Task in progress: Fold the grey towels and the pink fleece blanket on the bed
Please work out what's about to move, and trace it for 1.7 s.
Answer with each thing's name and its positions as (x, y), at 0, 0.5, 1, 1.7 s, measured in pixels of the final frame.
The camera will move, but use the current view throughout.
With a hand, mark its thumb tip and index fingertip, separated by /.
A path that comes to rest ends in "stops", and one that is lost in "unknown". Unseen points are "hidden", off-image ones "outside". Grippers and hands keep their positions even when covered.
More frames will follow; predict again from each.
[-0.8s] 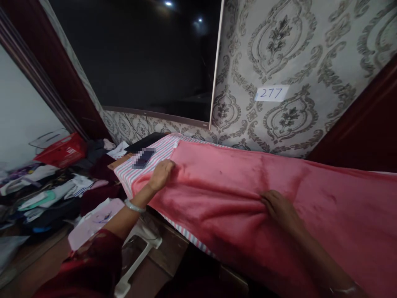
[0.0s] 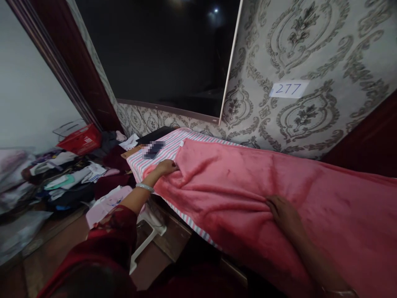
left hand: (179, 168)/(175, 170) (158, 159)/(157, 157) (159, 172)/(163, 164) (160, 167)/(163, 165)

